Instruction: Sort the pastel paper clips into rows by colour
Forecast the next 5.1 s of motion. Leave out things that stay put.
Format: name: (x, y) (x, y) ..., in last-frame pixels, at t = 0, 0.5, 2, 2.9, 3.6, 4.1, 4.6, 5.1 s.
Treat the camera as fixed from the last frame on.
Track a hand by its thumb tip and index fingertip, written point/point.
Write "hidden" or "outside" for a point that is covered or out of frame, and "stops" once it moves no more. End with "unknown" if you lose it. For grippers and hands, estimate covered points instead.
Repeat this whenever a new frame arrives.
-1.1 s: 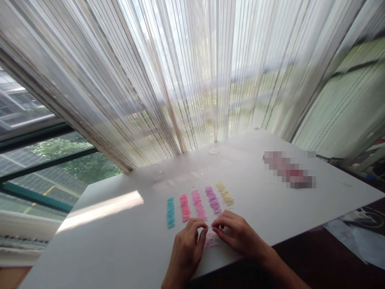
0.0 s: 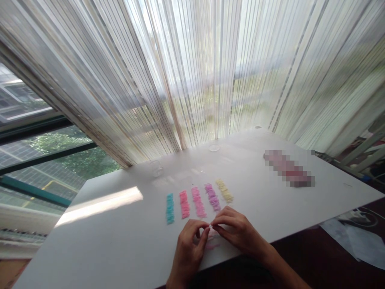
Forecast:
pink paper clip: (211, 227) (209, 227) (210, 226) (208, 225) (202, 220) (201, 220) (202, 218) hidden
left hand: (207, 228)/(209, 227) (205, 229)/(208, 228) (206, 230)/(209, 229) (204, 226)/(205, 228) (199, 222)/(200, 222) (198, 224)/(200, 223) (198, 221)/(199, 222) (198, 224)/(200, 226)

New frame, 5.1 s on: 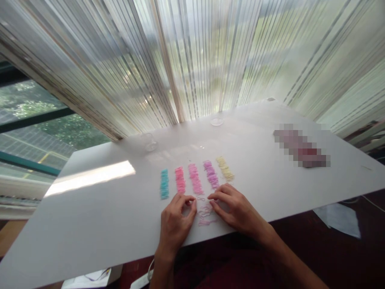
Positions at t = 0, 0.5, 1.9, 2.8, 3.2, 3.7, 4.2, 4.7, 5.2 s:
left hand: (193, 202)/(195, 203) (196, 204)/(199, 202) (196, 202)/(197, 201) (195, 203)/(196, 204) (195, 202)/(199, 201) (197, 200)/(199, 198) (195, 197)/(197, 198) (197, 201)/(201, 201) (197, 200)/(202, 198)
right hand: (212, 203)/(207, 203) (208, 208)/(202, 203) (207, 207)/(201, 200) (211, 200)/(205, 199) (208, 200)/(205, 201) (224, 191)/(221, 194) (227, 196)/(222, 198) (223, 196)/(215, 196) (224, 196)/(214, 193)

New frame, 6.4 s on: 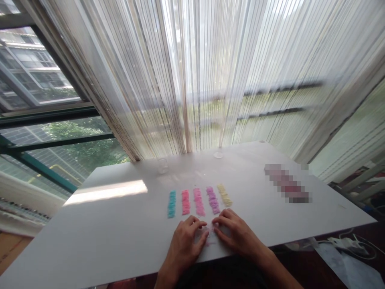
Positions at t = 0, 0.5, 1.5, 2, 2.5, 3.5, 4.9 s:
light pink paper clip: hidden (210, 228) (187, 218) (187, 218) (190, 217) (186, 217) (186, 215)
left hand: (204, 231)/(207, 226) (205, 227)/(208, 229) (183, 221)/(185, 219) (182, 220)/(184, 220) (188, 219)/(190, 220) (182, 222)/(184, 222) (201, 227)/(203, 229)

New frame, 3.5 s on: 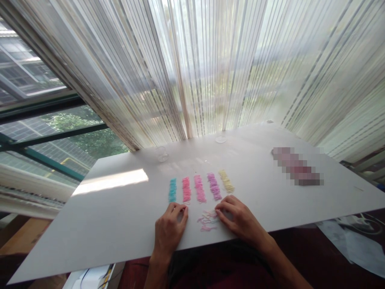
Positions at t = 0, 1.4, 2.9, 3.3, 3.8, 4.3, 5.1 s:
left hand: (183, 209)/(185, 208) (202, 213)/(205, 214) (194, 204)/(197, 201) (205, 209)/(208, 209) (204, 209)/(206, 209) (207, 212)/(208, 210) (193, 207)/(196, 208)

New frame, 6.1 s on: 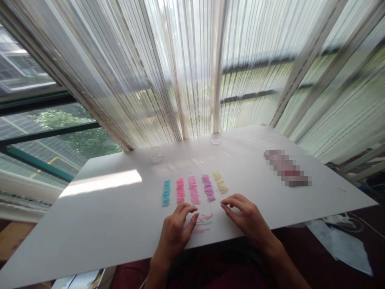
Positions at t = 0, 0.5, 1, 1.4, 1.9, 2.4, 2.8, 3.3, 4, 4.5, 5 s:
yellow paper clip: (220, 204) (227, 190) (225, 192) (225, 192) (225, 192) hidden hidden hidden hidden hidden hidden
left hand: (195, 213)/(197, 210) (188, 214)/(190, 214) (194, 217)/(198, 214) (196, 216)/(199, 216) (203, 215)/(205, 216) (192, 207)/(194, 209) (190, 204)/(192, 205) (197, 203)/(199, 203) (199, 206)/(201, 205) (191, 220)/(193, 218) (190, 223)/(193, 222)
right hand: (223, 203)/(220, 204) (231, 192)/(228, 192) (216, 214)/(211, 214) (212, 214)/(210, 217) (213, 213)/(209, 214) (215, 210)/(211, 211) (215, 210)/(211, 212) (218, 205)/(216, 207) (220, 210)/(214, 211) (220, 207)/(212, 203) (218, 210)/(211, 209)

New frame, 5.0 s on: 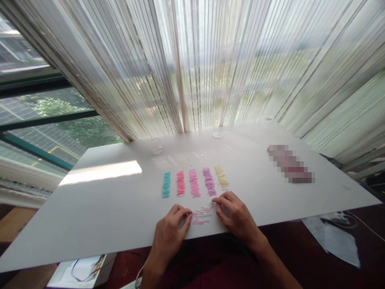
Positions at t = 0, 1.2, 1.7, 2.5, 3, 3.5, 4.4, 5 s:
left hand: (189, 215)/(192, 215) (192, 209)/(194, 206) (187, 209)/(189, 209) (190, 214)/(192, 216) (196, 211)/(198, 212) (200, 214)/(203, 213) (198, 213)/(201, 212) (193, 208)/(195, 208)
right hand: (218, 204)/(211, 203) (216, 199)/(213, 201) (217, 203)/(211, 203) (218, 203)/(211, 202) (207, 213)/(205, 211) stops

